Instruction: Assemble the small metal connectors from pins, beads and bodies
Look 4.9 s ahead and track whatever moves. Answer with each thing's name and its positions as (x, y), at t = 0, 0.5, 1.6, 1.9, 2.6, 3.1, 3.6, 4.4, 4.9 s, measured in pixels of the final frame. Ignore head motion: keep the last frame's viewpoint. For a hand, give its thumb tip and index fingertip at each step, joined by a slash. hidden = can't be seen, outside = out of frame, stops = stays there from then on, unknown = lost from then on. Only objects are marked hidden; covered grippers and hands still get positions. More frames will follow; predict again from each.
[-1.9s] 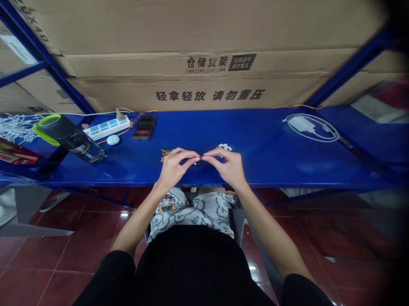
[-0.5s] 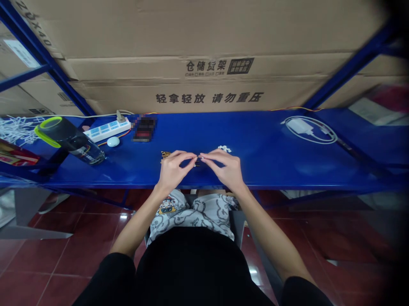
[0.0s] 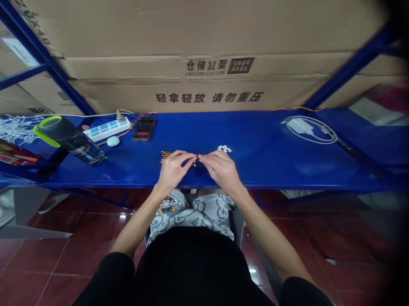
left hand: (196, 158)/(197, 156) (197, 159)/(199, 157) (196, 158)/(200, 156) (187, 155)/(194, 151) (185, 159)/(192, 155) stops
right hand: (202, 161)/(195, 158) (202, 159)/(201, 157) (201, 157)/(199, 157) (201, 154)/(198, 156) (201, 157)/(196, 157) (206, 156)/(200, 152) (206, 156)/(200, 150) (206, 156)/(199, 150) (235, 150)/(228, 147)

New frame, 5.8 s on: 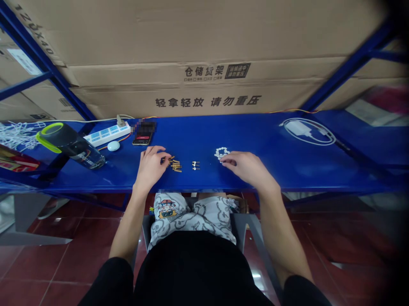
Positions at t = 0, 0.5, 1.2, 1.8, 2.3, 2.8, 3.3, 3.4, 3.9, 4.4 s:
small brass pin: (172, 157) (179, 156) (181, 154) (194, 158) (195, 157) (198, 159) stops
small white bead: (220, 160) (219, 160) (213, 158) hidden hidden (201, 159) (204, 159) stops
left hand: (166, 157)/(171, 158) (169, 158)/(179, 155) (178, 153)/(178, 154) (195, 159)/(195, 160) (196, 159)/(195, 159) (196, 161)/(198, 159) stops
right hand: (226, 163)/(221, 163) (224, 162)/(219, 163) (215, 160)/(212, 161) (199, 161)/(195, 158) (199, 160)/(198, 156) (203, 159)/(200, 155) (204, 160)/(202, 157) stops

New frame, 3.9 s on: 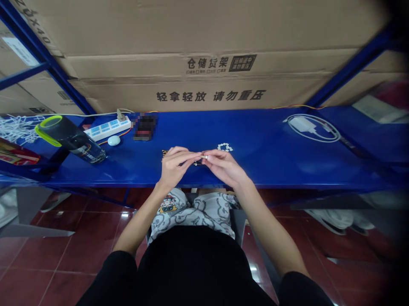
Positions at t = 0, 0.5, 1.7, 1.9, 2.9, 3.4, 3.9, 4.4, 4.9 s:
small white bead: (206, 157) (205, 157) (200, 154) (200, 152) (200, 156) (197, 156) (199, 155) (195, 154) (195, 155)
left hand: (198, 157)/(202, 154) (198, 157)/(202, 155) (199, 156)/(201, 152) (199, 155)/(200, 151) (199, 157)/(199, 156) (196, 152)/(196, 152) (196, 155)/(197, 154) (187, 155)/(194, 152) (187, 158)/(194, 154)
right hand: (207, 159)/(206, 154) (205, 158)/(205, 154) (201, 157)/(200, 151) (203, 156)/(203, 151) (202, 154)/(200, 155) (200, 156)/(198, 156) (202, 154)/(200, 155) (200, 152)/(198, 154) (209, 154)/(200, 153)

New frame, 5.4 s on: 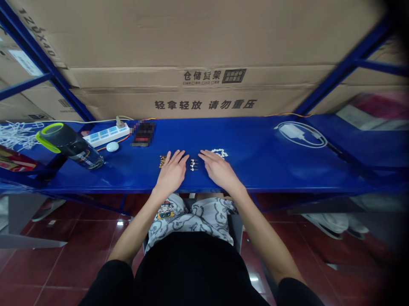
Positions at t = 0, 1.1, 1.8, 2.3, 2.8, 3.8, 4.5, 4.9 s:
right hand: (207, 162)/(198, 154) (205, 161)/(197, 157) (204, 161)/(197, 157) (187, 172)/(186, 155) (176, 155)/(179, 143) (218, 155)/(209, 151) (226, 159)/(220, 158) (216, 163)/(211, 164)

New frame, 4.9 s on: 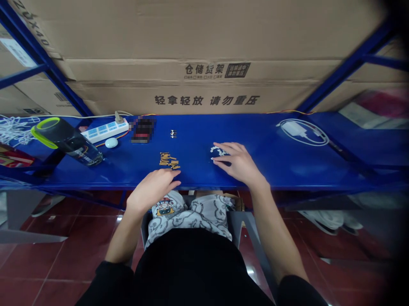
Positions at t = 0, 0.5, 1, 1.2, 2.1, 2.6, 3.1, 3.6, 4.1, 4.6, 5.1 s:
small brass pin: (178, 171) (186, 173) (188, 175) (190, 169) (193, 162) (194, 156) (194, 156) (195, 156) (195, 156) (195, 156) (192, 161)
small white bead: (212, 159) (208, 151) (194, 162) (195, 163) (198, 159) (200, 156) (201, 158) (200, 158) (198, 157) (197, 157) (191, 163)
left hand: (179, 181)/(182, 171) (184, 181)/(189, 172) (185, 173)/(187, 173) (187, 168)/(189, 169) (191, 163)/(193, 163) (192, 158)/(194, 158) (193, 157)/(194, 157) (193, 157)/(194, 157) (196, 159)/(196, 158) (196, 158)/(195, 158) (191, 159)/(192, 161)
right hand: (216, 161)/(212, 161) (210, 156)/(205, 157) (197, 163)/(192, 163) (196, 164)/(190, 162) (198, 164)/(194, 165) (201, 159)/(199, 152) (203, 158)/(199, 155) (204, 161)/(194, 157) (202, 163)/(193, 159) (200, 159)/(196, 157) (196, 164)/(193, 166)

